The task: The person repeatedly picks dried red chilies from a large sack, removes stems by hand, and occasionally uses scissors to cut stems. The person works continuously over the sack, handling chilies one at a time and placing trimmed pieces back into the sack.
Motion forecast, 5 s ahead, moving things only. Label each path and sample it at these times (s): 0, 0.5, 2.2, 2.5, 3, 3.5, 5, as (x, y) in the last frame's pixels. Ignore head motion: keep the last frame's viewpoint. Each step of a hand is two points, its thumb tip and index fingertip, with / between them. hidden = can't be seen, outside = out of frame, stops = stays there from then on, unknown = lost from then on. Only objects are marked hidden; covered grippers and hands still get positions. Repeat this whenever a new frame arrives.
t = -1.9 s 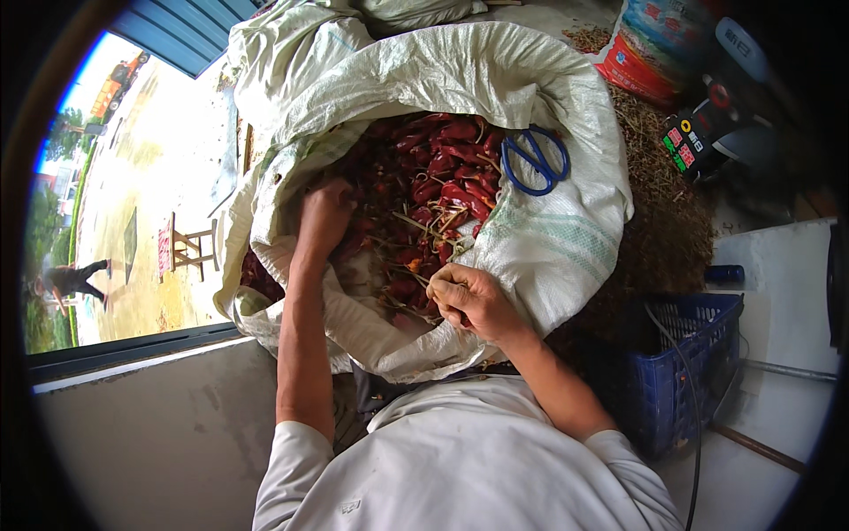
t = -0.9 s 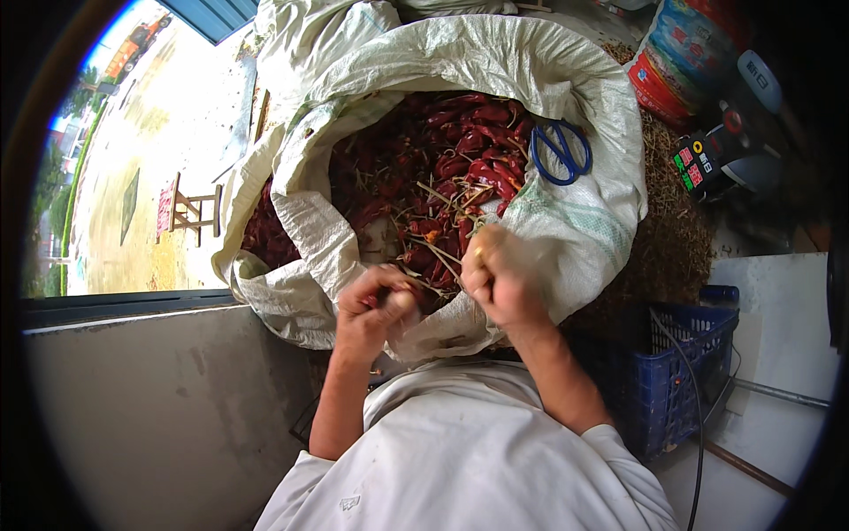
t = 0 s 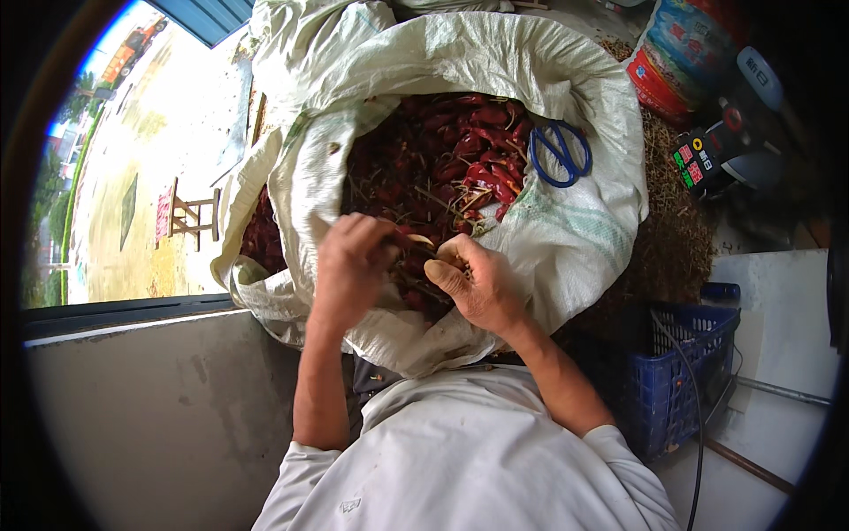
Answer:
blue-handled scissors: (554, 142) (554, 142) (554, 142) (551, 141) (554, 177) (491, 237) (433, 266)
handful of dried red chilies: (395, 240) hidden (365, 241) (364, 237) (368, 240) (380, 245) (380, 257)
left hand: (389, 250)/(389, 233) (436, 309)/(440, 275) (347, 213)/(355, 202) (380, 226)/(372, 211) (382, 230)/(372, 218) (396, 236)/(394, 229) (385, 248)/(389, 239)
right hand: (428, 267)/(445, 267) (447, 290)/(473, 301) (509, 278)/(525, 256) (559, 158)/(568, 148) (584, 206)/(589, 172) (479, 321)/(476, 218) (434, 298)/(435, 243)

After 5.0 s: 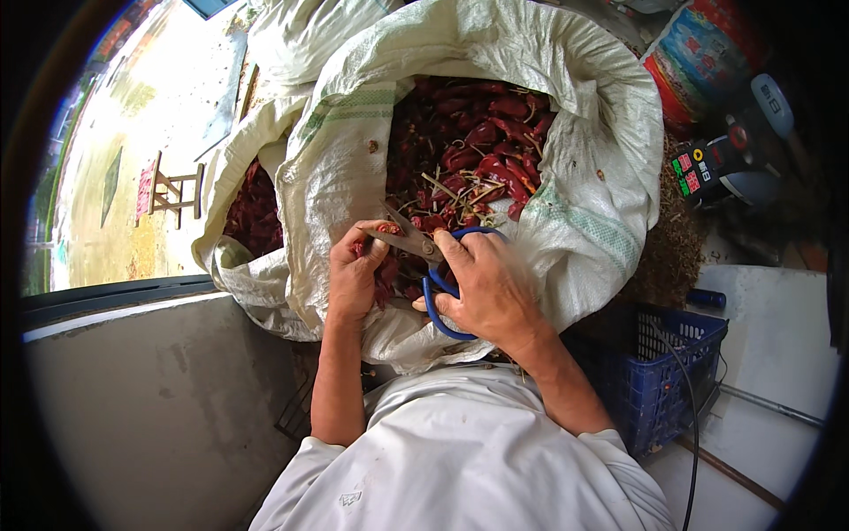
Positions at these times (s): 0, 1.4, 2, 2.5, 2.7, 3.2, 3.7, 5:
blue-handled scissors: (438, 259) (565, 156) (569, 150) stops
handful of dried red chilies: (381, 246) (271, 255) hidden hidden hidden hidden hidden hidden
long dried red chili: hidden hidden hidden hidden hidden (406, 223) (388, 259) (401, 256)
left hand: (387, 236)/(391, 227) (250, 221)/(267, 212) (328, 203)/(332, 183) (360, 197)/(361, 190) (363, 194)/(365, 182) (385, 228)/(371, 207) (382, 266)/(373, 235) (393, 268)/(389, 240)
right hand: (438, 293)/(444, 235) (547, 173)/(580, 139) (427, 237)/(433, 213) (477, 246)/(473, 239) (467, 253)/(469, 230) (428, 253)/(441, 228) (422, 264)/(428, 261) (433, 273)/(432, 271)

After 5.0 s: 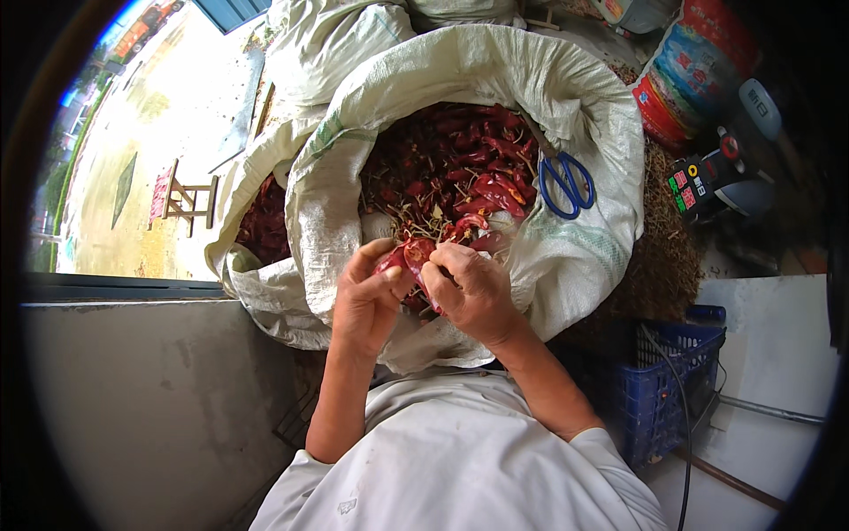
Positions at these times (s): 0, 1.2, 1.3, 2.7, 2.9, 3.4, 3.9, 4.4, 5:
long dried red chili: (402, 259) (417, 323) (420, 323) hidden hidden hidden hidden hidden hidden
small bunch of dried red chilies: hidden hidden hidden hidden hidden (391, 195) (415, 287) (426, 294) hidden
bunch of chili stems with orange caps: hidden hidden hidden (478, 260) (460, 263) (453, 277) (446, 293) (476, 305) (441, 300)
left hand: (394, 270)/(391, 245) (435, 339)/(427, 319) (433, 337)/(428, 320) (391, 158)/(395, 149) (386, 158)/(393, 142) (413, 216)/(406, 195) (427, 305)/(431, 280) (439, 310)/(445, 274) (416, 258)/(423, 245)
right hand: (430, 275)/(429, 272) (444, 323)/(464, 331) (447, 327)/(465, 335) (499, 240)/(481, 256) (480, 251)/(463, 252) (455, 250)/(451, 257) (439, 282)/(457, 287) (453, 280)/(469, 304) (453, 277)/(471, 293)

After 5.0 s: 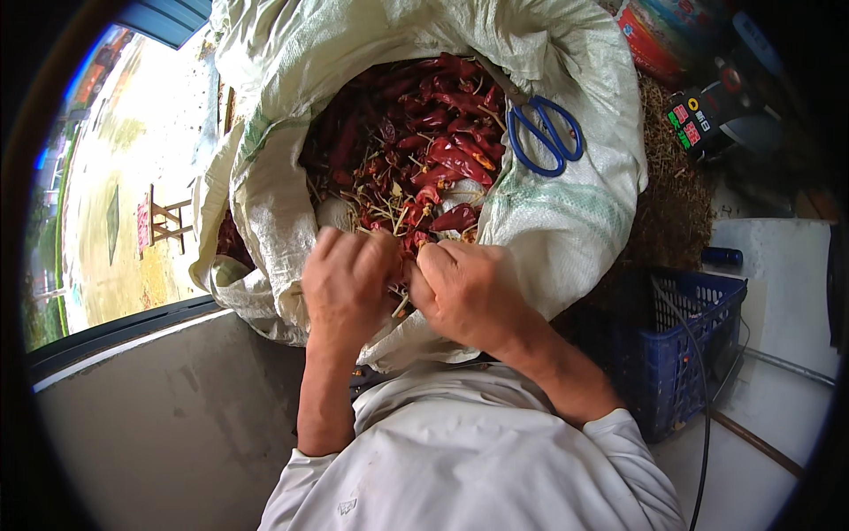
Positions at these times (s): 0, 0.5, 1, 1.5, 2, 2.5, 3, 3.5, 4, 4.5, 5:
small bunch of dried red chilies: hidden hidden hidden (326, 273) (379, 296) (399, 337) (340, 317) (290, 296) (346, 298) (326, 289) (191, 251)
broad dried red chili: (455, 218) (455, 218) (455, 218) (412, 247) (404, 280) (416, 316) (363, 296) (345, 288) hidden hidden hidden
bunch of chili stems with orange caps: (405, 300) (427, 280) (427, 291) (428, 282) (429, 273) (457, 300) (413, 274) (384, 258) (402, 246) (408, 241) (424, 234)
left hand: (376, 250)/(379, 236) (347, 163)/(339, 159) (394, 285)/(401, 269) (356, 266)/(343, 244) (405, 293)/(397, 280) (413, 332)/(405, 317) (377, 304)/(367, 294) (331, 296)/(331, 283) (376, 286)/(361, 268) (361, 275)/(353, 266) (218, 227)/(206, 225)
right hand: (416, 270)/(439, 287) (430, 278)/(435, 274) (439, 248)/(425, 279) (425, 264)/(416, 275) (411, 305)/(435, 293) (416, 306)/(444, 315) (370, 278)/(389, 297) (350, 250)/(366, 281) (357, 265)/(387, 279) (353, 239)/(385, 270) (421, 190)/(416, 215)

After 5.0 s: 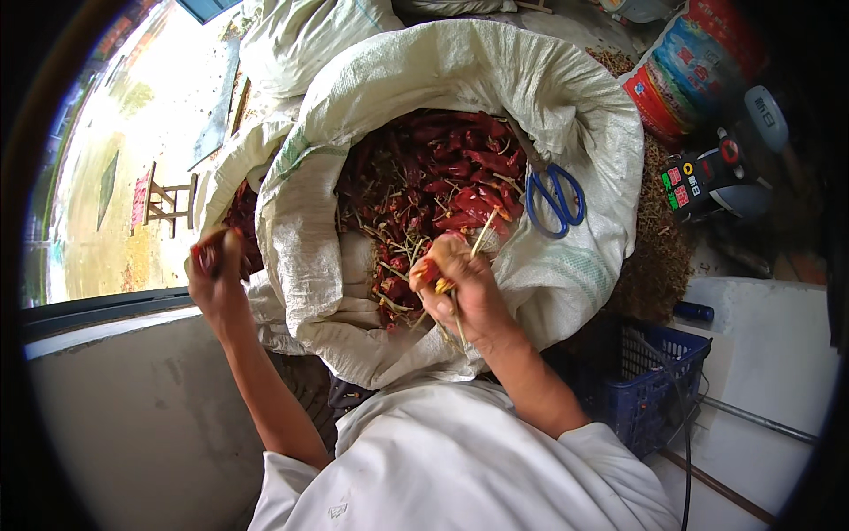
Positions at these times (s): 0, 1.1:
left hand: (242, 236)/(227, 230) (387, 225)/(388, 213)
right hand: (446, 242)/(437, 262) (417, 275)/(412, 287)

